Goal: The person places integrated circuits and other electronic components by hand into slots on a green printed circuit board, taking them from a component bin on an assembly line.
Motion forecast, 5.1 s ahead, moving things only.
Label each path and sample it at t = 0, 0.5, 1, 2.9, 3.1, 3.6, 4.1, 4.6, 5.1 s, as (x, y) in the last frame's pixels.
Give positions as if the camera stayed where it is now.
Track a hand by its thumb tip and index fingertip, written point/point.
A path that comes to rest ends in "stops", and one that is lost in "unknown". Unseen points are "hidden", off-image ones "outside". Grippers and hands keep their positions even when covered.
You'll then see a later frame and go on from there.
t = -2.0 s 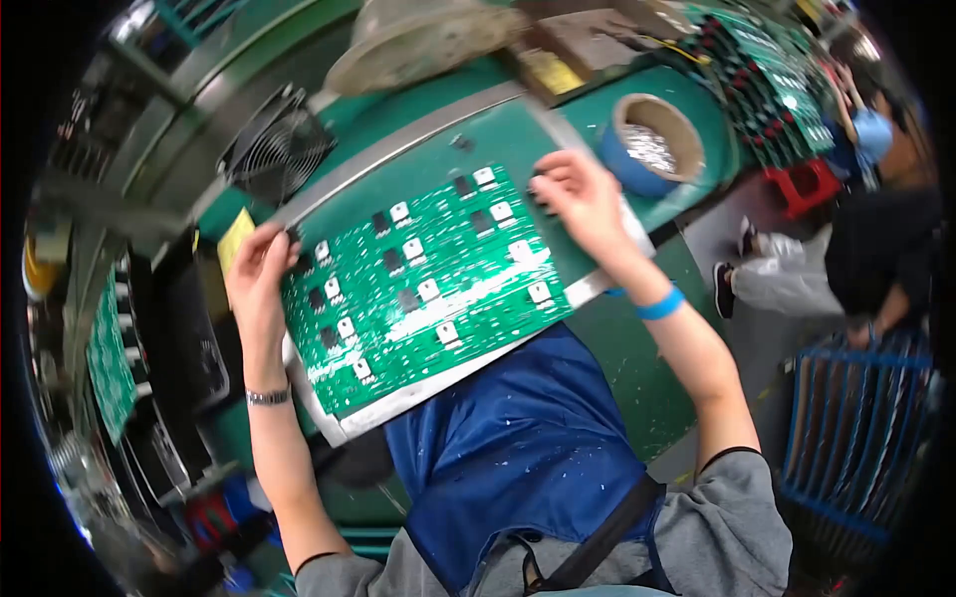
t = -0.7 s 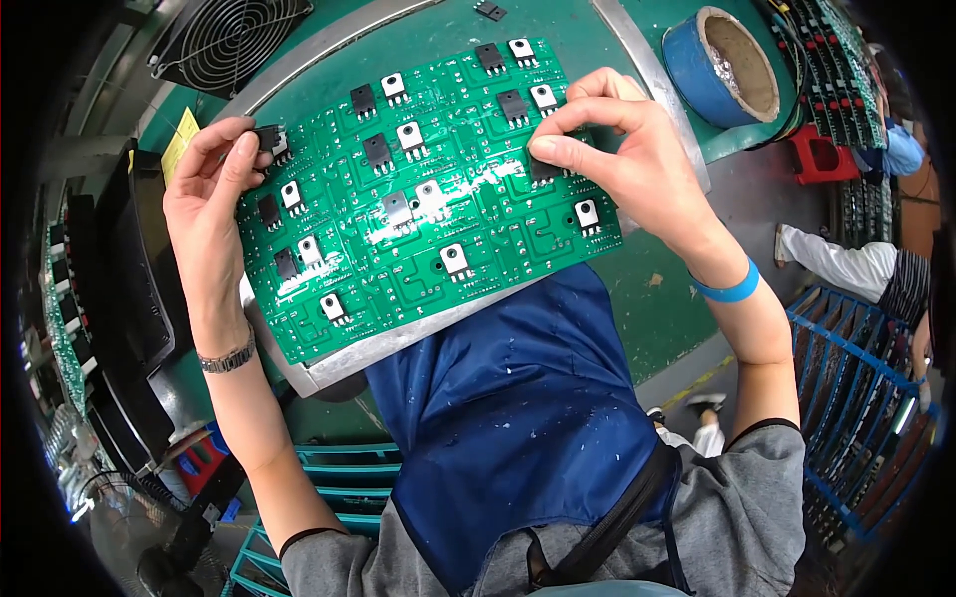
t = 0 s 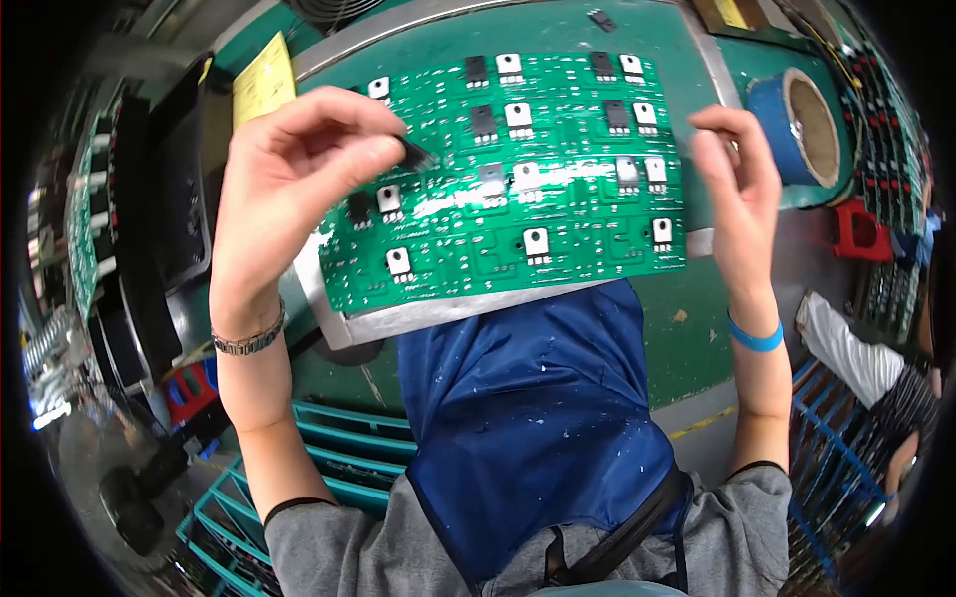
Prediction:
black transistor: (411, 154) (336, 268) (334, 277) (313, 264) (313, 264) (346, 277) stops
black transistor: (602, 19) (602, 19) (602, 19) (602, 19) (602, 19) (602, 19) (595, 14) (587, 10) (627, 18)
left hand: (389, 155)/(393, 127) (336, 266)/(335, 246) (338, 258)/(342, 242) (321, 242)/(322, 228) (320, 245)/(325, 229) (326, 262)/(326, 224) (336, 276)/(273, 197) (320, 303)/(290, 231) (437, 341)/(460, 258)
right hand: (690, 141)/(694, 124) (706, 142)/(690, 142) (689, 140)/(675, 139) (686, 126)/(671, 123) (685, 125)/(669, 123) (698, 117)/(681, 109) (418, 19)/outside (571, 8)/outside (628, 24)/(611, 25)

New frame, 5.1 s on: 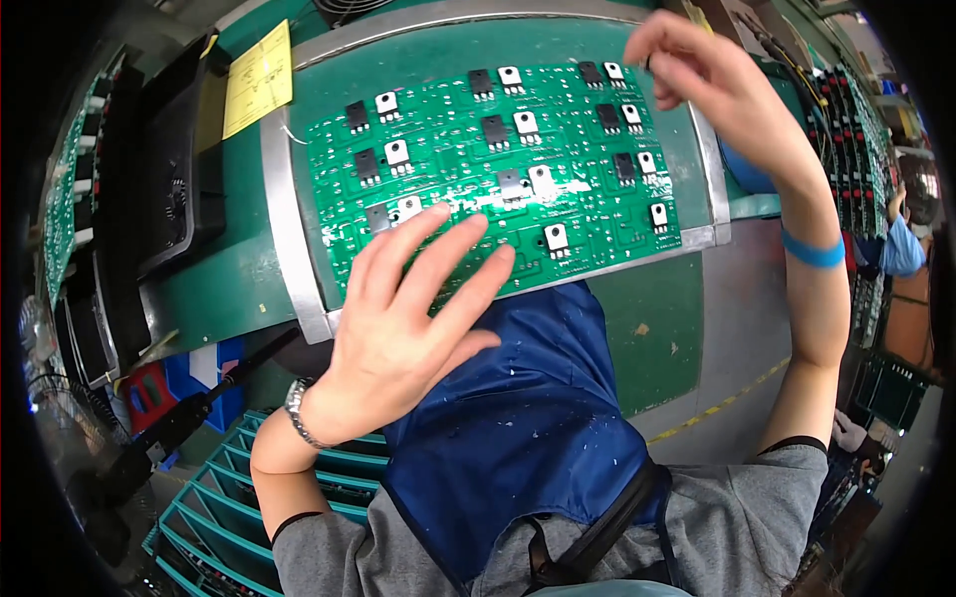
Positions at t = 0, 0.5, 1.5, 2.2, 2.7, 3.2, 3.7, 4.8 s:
green circuit board with black and white transistors: (496, 173) (496, 173) (496, 173) (496, 173) (496, 173) (496, 173) (496, 173) (502, 149)
black transistor: (651, 63) (651, 207) (670, 228) (641, 228) (626, 226) (622, 219) (643, 208) (643, 208)
left hand: (468, 343)/(504, 262) (475, 307)/(494, 259) (596, 275)/(630, 235) (597, 307)/(610, 300) (579, 282)/(600, 253) (581, 280)/(610, 258) (497, 265)/(505, 228) (391, 260)/(322, 179)
right hand: (654, 69)/(639, 68) (650, 210)/(653, 199) (679, 219)/(669, 204) (646, 221)/(644, 206) (627, 214)/(632, 198) (632, 222)/(654, 172) (676, 152)/(672, 123) (683, 141)/(670, 115)

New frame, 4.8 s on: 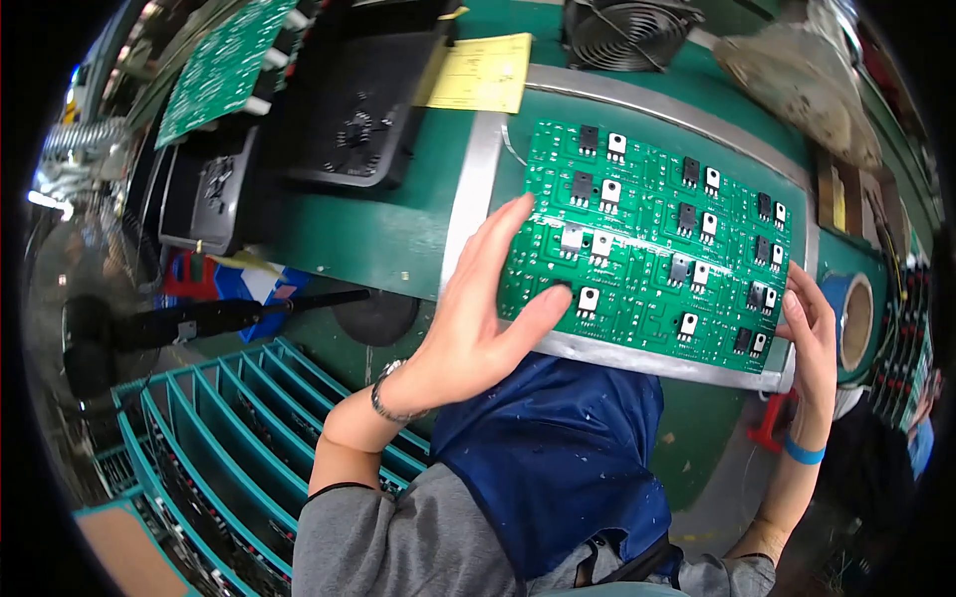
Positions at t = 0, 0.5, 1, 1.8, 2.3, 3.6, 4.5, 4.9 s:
green circuit board with black and white transistors: (660, 246) (644, 237) (644, 237) (644, 237) (644, 237) (700, 256) hidden hidden
left hand: (564, 302)/(525, 205) (380, 111)/(387, 97) (452, 167)/(452, 149) (499, 283)/(493, 250) (497, 280)/(491, 247) (533, 203)/(528, 164) unknown
right hand: (787, 294)/(784, 265) (797, 284)/(795, 249) (733, 333)/(733, 286) (667, 296)/(673, 287) (656, 295)/(670, 286) (813, 296)/(795, 278) unknown

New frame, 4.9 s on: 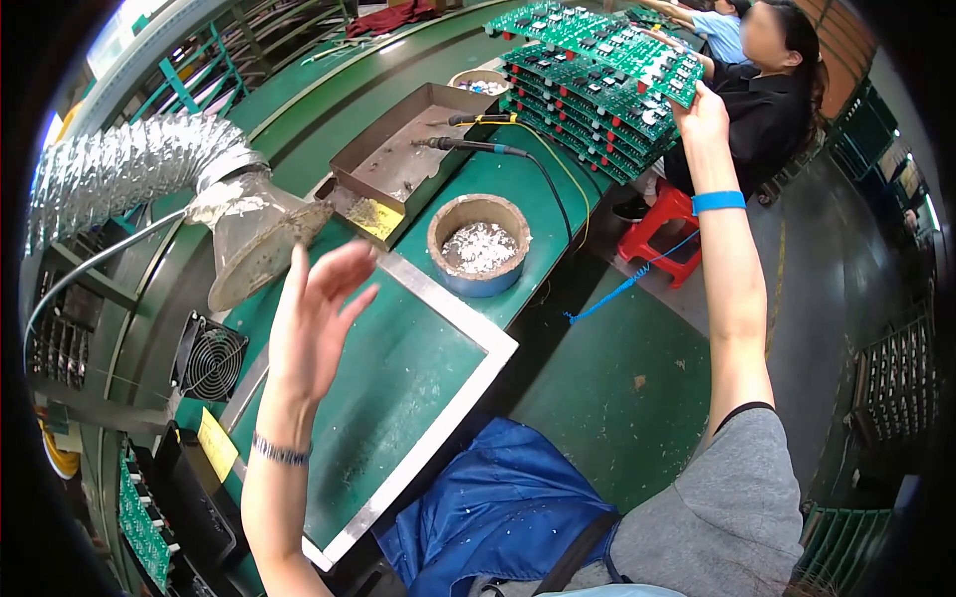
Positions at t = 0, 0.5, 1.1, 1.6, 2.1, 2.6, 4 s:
green circuit board with black and white transistors: (605, 42) (596, 61) (542, 66) (594, 69) stops
green circuit board with bare top: (145, 530) (145, 530) (145, 530) (141, 511) (140, 501) (222, 494) (355, 434)
left hand: (293, 249)/(364, 248) (247, 386)/(313, 384) (235, 588)/(262, 547) (131, 563)/(130, 566) (121, 538)/(129, 551) outside/(188, 583) (362, 441)/(382, 375)
right hand: (693, 80)/(683, 68) (670, 83)/(665, 80) (596, 107)/(584, 82) (152, 523)/(161, 503) (142, 498)/(144, 482) (240, 472)/(241, 429) (669, 151)/(650, 149)

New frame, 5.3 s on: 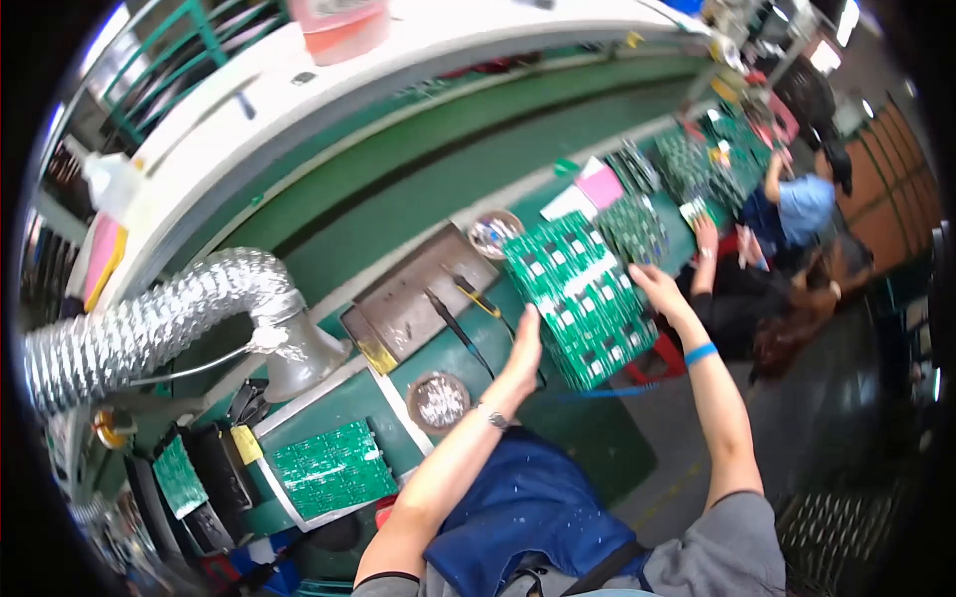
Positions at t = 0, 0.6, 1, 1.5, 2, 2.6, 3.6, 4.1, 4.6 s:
green circuit board with black and white transistors: (580, 298) (573, 292) (578, 278) (563, 298) (497, 436) outside (169, 87) outside hidden
stack of green circuit boards: (568, 310) (575, 299) (577, 288) (566, 312) (502, 453) outside (204, 149) (366, 40) hidden
left hand: (526, 313)/(527, 312) (519, 291)/(542, 286) (530, 276)/(551, 282) (501, 313)/(504, 322) (434, 499)/(450, 465) outside (92, 135)/(124, 125) (215, 3)/outside (186, 375)/(212, 328)
right hand: (627, 268)/(630, 270) (607, 253)/(591, 267) (622, 244)/(605, 249) (606, 241)/(586, 249) (526, 380)/(518, 355) (434, 581)/(436, 550) (201, 18)/(204, 39) unknown

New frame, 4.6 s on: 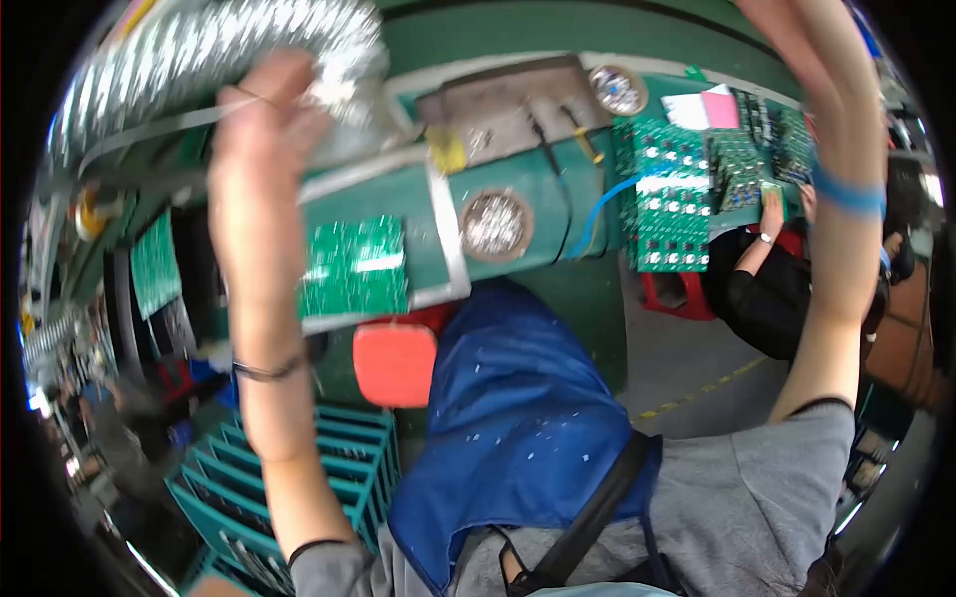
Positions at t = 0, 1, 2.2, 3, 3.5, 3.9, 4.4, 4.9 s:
green circuit board with bare top: (351, 269) (351, 269) (351, 269) (351, 269) (351, 269) (351, 269) (339, 285) (338, 283)
left hand: (246, 100)/(295, 61) (406, 405)/(417, 410) (329, 335)/(338, 337) unknown

